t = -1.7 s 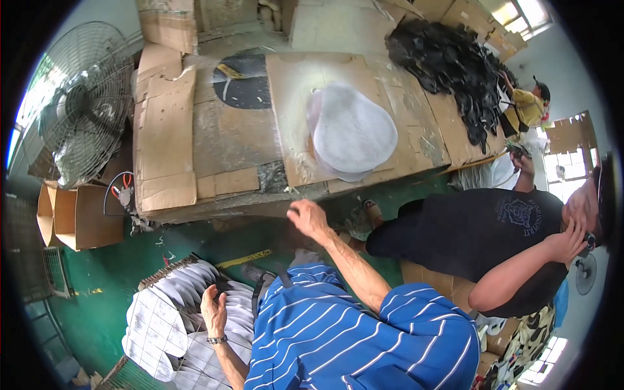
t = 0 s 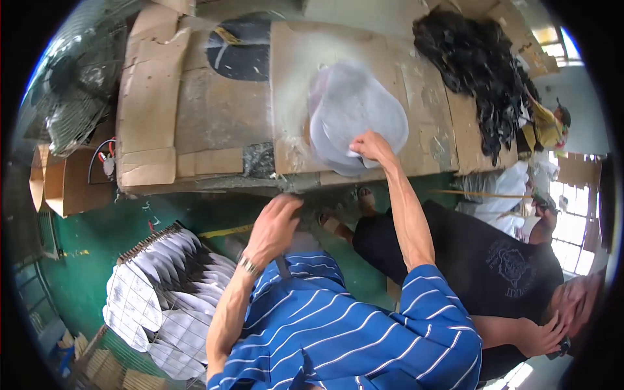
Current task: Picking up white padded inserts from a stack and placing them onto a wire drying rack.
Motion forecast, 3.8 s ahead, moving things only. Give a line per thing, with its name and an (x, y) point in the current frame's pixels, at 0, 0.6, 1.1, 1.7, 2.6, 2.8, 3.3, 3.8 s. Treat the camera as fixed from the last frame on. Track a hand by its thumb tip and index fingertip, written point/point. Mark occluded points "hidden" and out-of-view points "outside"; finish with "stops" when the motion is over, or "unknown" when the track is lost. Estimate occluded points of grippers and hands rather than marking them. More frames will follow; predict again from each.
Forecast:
white padded insert with brown underside: (359, 112) (364, 116) (370, 98) (287, 13) (112, 293) (94, 299) (114, 325) (137, 313)
left hand: (296, 222)/(300, 204) (334, 181)/(335, 168) (343, 158)/(338, 148) (338, 160)/(335, 142) (134, 294)/(113, 309) (115, 311)/(101, 320) (117, 338)/(115, 337) (145, 338)/(150, 343)
right hand: (354, 151)/(356, 150) (349, 153)/(351, 156) (388, 92)/(390, 96) outside (98, 305)/(99, 292) (80, 313)/(79, 300) (84, 360)/(79, 340) (157, 278)/(155, 264)

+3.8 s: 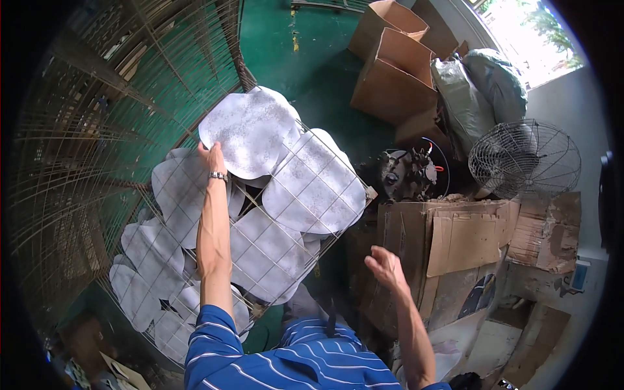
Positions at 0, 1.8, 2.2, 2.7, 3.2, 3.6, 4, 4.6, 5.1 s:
white padded insert with brown underside: (426, 368) (426, 368) (426, 368) (444, 365) (489, 364) (429, 340) (303, 285) (187, 186) (190, 190)
left hand: (217, 141)/(205, 141) (404, 332)/(412, 321) (403, 346)/(407, 340) (413, 362)/(416, 364) (455, 386)/(457, 379) (432, 342)/(434, 330) (294, 322)/(283, 281) (172, 225)/(172, 219) (180, 227)/(173, 225)
right hand: (366, 260)/(372, 252) (391, 360)/(390, 360) (411, 368)/(414, 372) (447, 373)/(445, 374) (501, 365)/(501, 366) (444, 351)/(449, 349) (371, 350)/(381, 326) (335, 322)/(340, 306) (338, 323)/(345, 308)

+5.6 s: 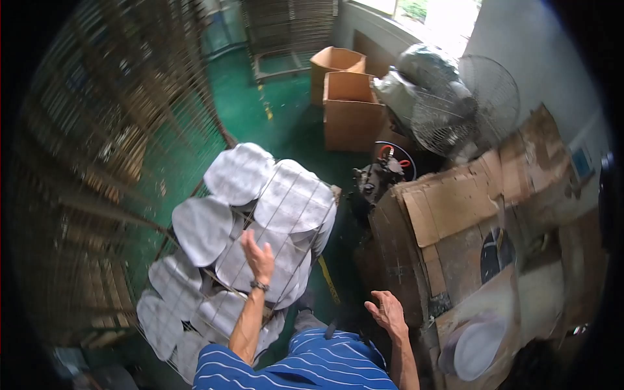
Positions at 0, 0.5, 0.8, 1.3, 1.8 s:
left hand: (267, 244)/(252, 231) (373, 308)/(380, 303) (386, 320)/(392, 316) (388, 318)/(394, 314) (394, 321)/(398, 317)
right hand: (368, 303)/(375, 293) (385, 319)/(394, 316) (391, 333)/(398, 334) (400, 335)/(405, 337) (451, 347)/(454, 350)

